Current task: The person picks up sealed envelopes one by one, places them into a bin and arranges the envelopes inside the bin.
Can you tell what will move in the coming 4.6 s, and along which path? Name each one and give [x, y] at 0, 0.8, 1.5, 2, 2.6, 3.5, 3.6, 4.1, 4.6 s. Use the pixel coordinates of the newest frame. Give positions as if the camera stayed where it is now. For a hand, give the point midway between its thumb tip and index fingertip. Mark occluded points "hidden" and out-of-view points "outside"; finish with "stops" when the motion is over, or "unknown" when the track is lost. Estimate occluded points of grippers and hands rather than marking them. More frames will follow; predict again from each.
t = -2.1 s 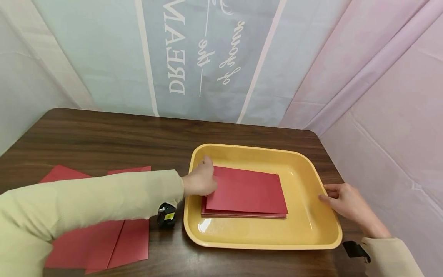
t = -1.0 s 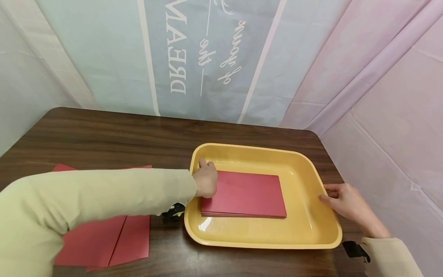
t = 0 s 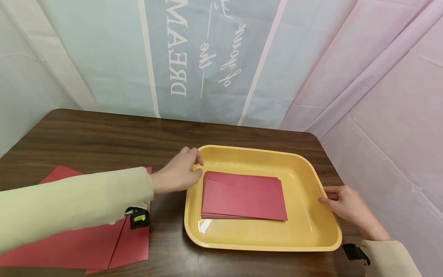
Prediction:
red envelope: [130, 232] [130, 232] [131, 217] [134, 216] [146, 201] [142, 190] [142, 190] [141, 189] [139, 183]
red envelope: [69, 242] [69, 242] [69, 242] [61, 237] [71, 241] [70, 247] stops
red envelope: [65, 173] [65, 173] [65, 173] [65, 173] [73, 176] [103, 208] [98, 210] stops
left hand: [203, 170] [156, 187] [146, 191] [150, 189] [145, 181] [138, 170] [137, 170] [130, 181] [126, 179]

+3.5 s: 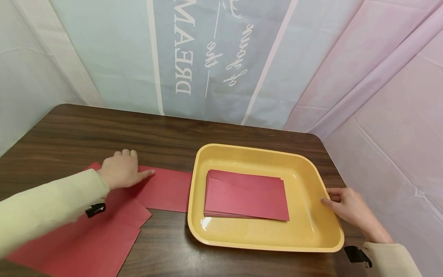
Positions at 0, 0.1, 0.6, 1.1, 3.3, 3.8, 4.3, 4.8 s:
red envelope: [147, 189] [147, 189] [146, 188] [144, 182] hidden hidden [173, 142] [203, 162]
left hand: [142, 168] [141, 168] [134, 179] [131, 176] unknown

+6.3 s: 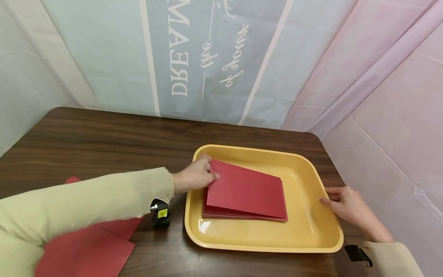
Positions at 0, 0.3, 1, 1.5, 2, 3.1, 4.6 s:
red envelope: [76, 252] [76, 252] [76, 252] [76, 252] [76, 252] [76, 252] [98, 233]
red envelope: [114, 226] [114, 226] [114, 226] [114, 226] [114, 226] [114, 226] [119, 196]
left hand: [219, 172] [220, 173] [214, 172] [214, 175] [214, 175] [153, 201] [119, 198]

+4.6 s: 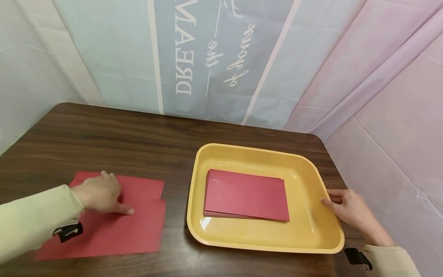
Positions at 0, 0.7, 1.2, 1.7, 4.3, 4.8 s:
red envelope: [104, 228] [132, 210] [133, 210] [133, 207] [147, 163] [141, 151]
red envelope: [123, 192] [136, 177] [132, 184] stops
left hand: [123, 194] [139, 186] [120, 195] [115, 204] [113, 149] [101, 138]

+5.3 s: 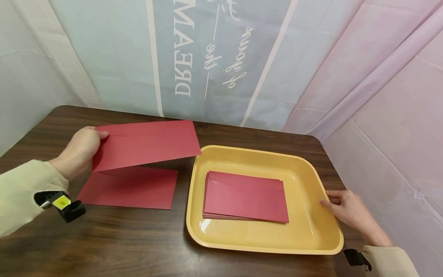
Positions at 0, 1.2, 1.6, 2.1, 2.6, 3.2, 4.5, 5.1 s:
red envelope: [147, 145] [218, 171] [234, 180] [244, 187] [250, 191] [247, 193] stops
left hand: [108, 136] [187, 156] [206, 161] [222, 167] [224, 170] [218, 173] [216, 172] [190, 153]

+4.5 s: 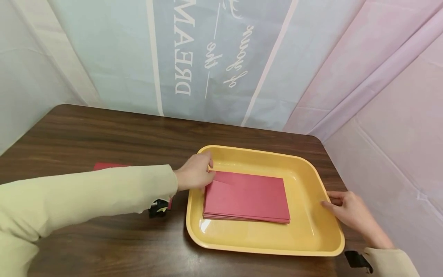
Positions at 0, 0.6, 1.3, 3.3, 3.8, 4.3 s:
red envelope: [109, 165] [109, 165] [109, 165] hidden hidden [131, 182]
left hand: [216, 172] [191, 153] [153, 156] unknown

